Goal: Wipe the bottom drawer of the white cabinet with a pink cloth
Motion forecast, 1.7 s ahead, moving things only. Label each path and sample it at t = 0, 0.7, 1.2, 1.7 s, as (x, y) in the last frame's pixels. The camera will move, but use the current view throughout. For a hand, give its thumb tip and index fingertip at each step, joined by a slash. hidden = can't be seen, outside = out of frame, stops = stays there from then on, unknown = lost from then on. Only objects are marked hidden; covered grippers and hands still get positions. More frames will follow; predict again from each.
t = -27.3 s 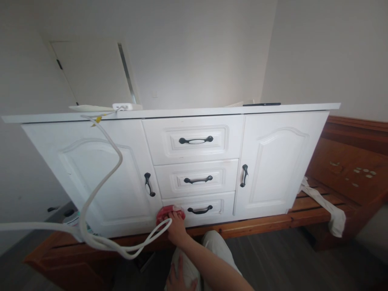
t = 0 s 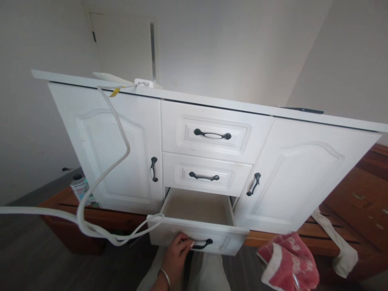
pink cloth: hidden (252, 248) (184, 196) (203, 219)
white drawer with black handle: (198, 239) (198, 207) stops
left hand: (191, 242)/(195, 245) (184, 228)/(187, 223) (176, 257)/(172, 237) (177, 256)/(173, 235)

